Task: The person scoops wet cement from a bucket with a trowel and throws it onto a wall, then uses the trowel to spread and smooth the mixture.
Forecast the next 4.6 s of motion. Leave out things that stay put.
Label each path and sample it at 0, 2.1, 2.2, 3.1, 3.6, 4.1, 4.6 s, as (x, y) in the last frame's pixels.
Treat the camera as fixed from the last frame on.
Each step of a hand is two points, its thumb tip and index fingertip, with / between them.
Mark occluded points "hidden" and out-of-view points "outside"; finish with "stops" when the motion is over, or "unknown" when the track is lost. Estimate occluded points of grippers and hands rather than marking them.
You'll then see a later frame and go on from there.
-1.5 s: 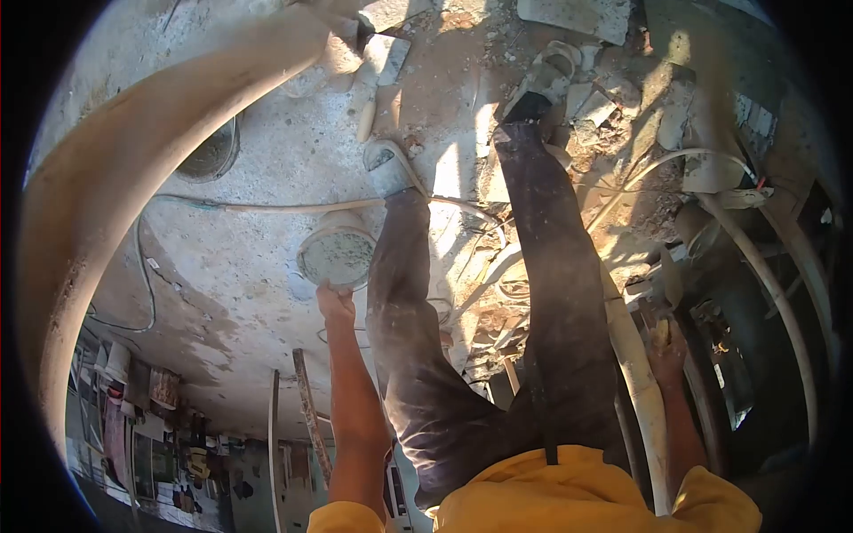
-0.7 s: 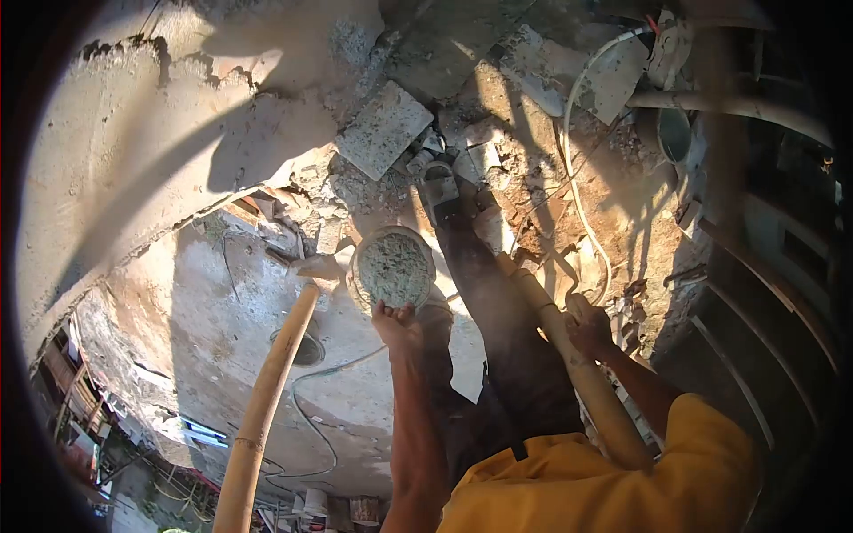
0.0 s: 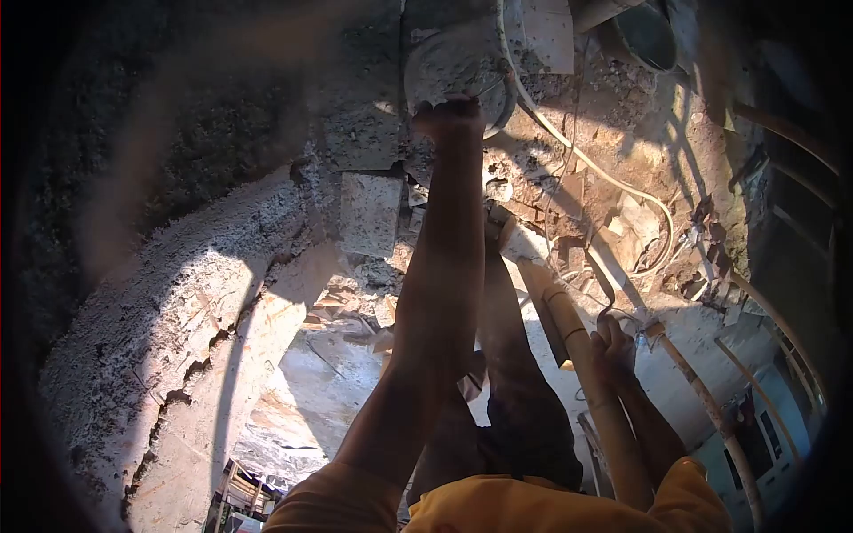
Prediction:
cement bucket: (460, 77) (469, 58) stops
wooden-handled trowel: (602, 289) hidden (484, 63) hidden (101, 189) hidden hidden

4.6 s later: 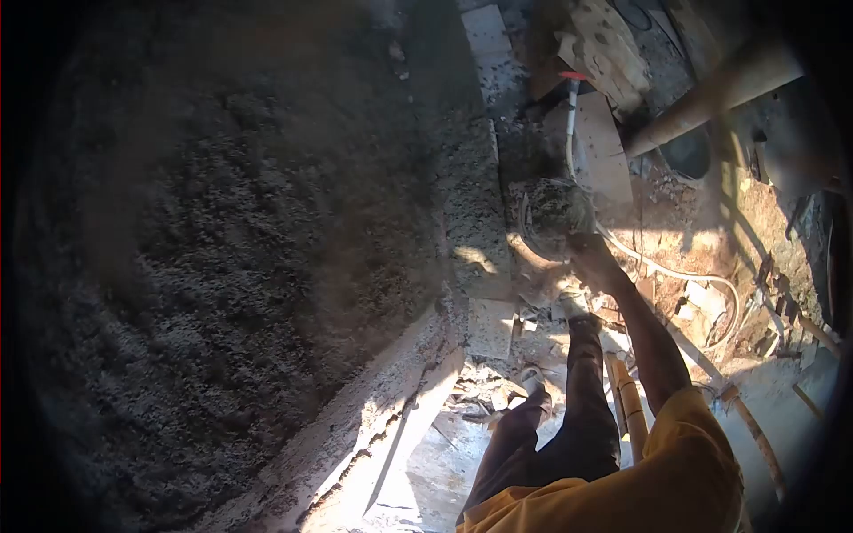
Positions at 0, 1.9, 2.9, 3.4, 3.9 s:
wooden-handled trowel: hidden (557, 215) (462, 318) (515, 277) (560, 241)

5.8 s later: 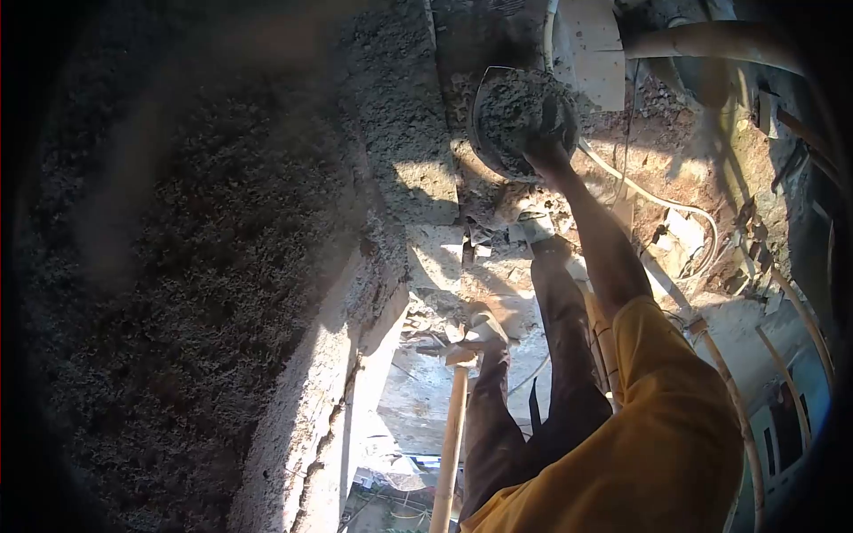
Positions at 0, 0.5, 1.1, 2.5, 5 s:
wooden-handled trowel: hidden (549, 164) hidden hidden (553, 193)

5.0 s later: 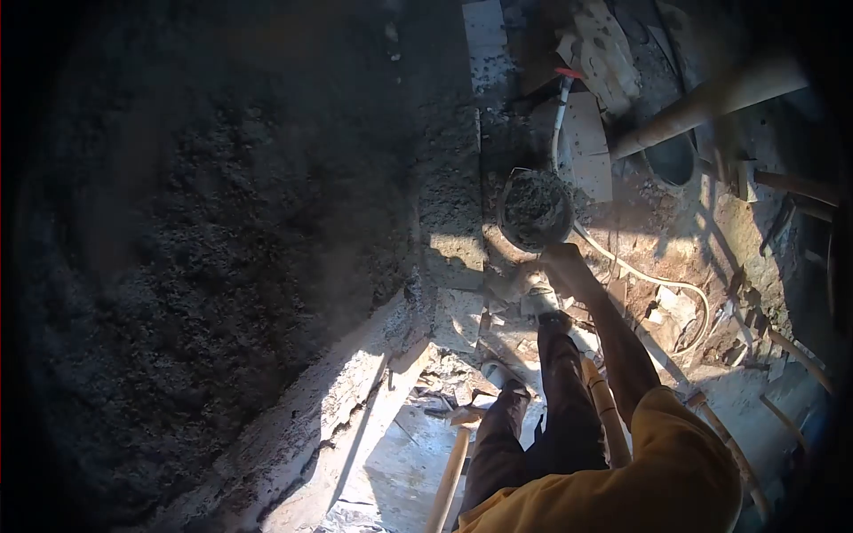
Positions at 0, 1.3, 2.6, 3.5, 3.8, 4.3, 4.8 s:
cement bucket: (534, 211) (534, 211) (534, 211) (534, 211) (534, 208) (525, 210) (558, 287)
wooden-handled trowel: (541, 235) hidden (593, 329) (564, 235) (583, 270) (637, 377) (617, 296)
right hand: (544, 253)/(547, 260) (524, 362)/(520, 356) (600, 364)/(602, 349) (577, 252)/(578, 235) (593, 310)/(594, 303) (632, 407)/(635, 399) (627, 326)/(631, 321)

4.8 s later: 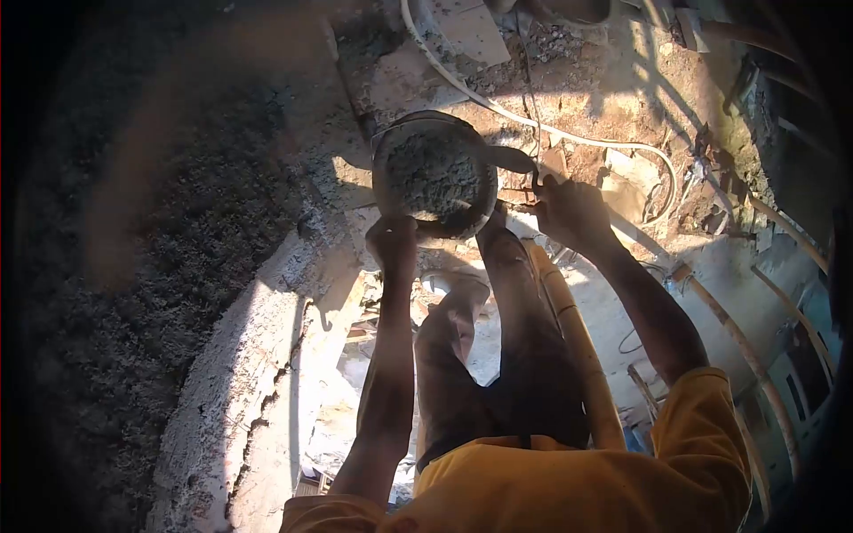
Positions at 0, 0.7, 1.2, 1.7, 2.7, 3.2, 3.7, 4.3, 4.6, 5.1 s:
cement bucket: (433, 175) (349, 437) (366, 438) (381, 439) (355, 451) (365, 458) (357, 453) (342, 444) (336, 449) (342, 465)
wooden-handled trowel: (517, 167) outside (287, 504) (327, 448) (338, 526) hidden hidden (377, 459) (335, 513) hidden
left hand: (406, 220)/(408, 220) (362, 466)/(358, 455) unknown
right hand: (544, 206)/(549, 198) outside unknown

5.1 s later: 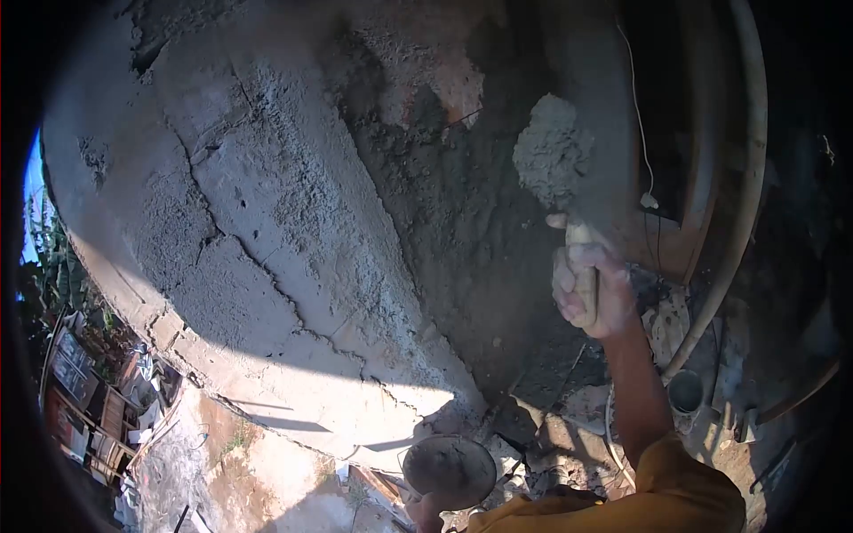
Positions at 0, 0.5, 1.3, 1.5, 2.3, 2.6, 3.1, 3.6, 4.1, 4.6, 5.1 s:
cement bucket: (449, 470) (409, 505) (508, 442) (523, 435) (435, 475) (405, 497) (479, 455) (518, 418) (457, 458) (434, 480) (519, 428)
wooden-handled trowel: (562, 193) (448, 119) (542, 446) (528, 454) (621, 184) (561, 131) (513, 434) (518, 429) (615, 191) (485, 217) (533, 420)
left hand: (432, 494)/(432, 491) (404, 511)/(405, 511) (479, 452)/(483, 451) (495, 450)/(496, 449) (416, 501)/(416, 501) (396, 521)/(395, 522) (452, 473)/(452, 476) (490, 437)/(495, 438) (438, 481)/(439, 481) (424, 503)/(424, 504) (492, 437)/(489, 442)
right hand: (577, 252)/(555, 231) (470, 179)/(485, 166) (536, 458)/(540, 456) (530, 458)/(535, 467) (607, 213)/(601, 205) (537, 149)/(549, 151) (515, 469)/(521, 470) (526, 446)/(531, 455) (609, 218)/(601, 210) (502, 252)/(500, 238) (542, 435)/(545, 436)

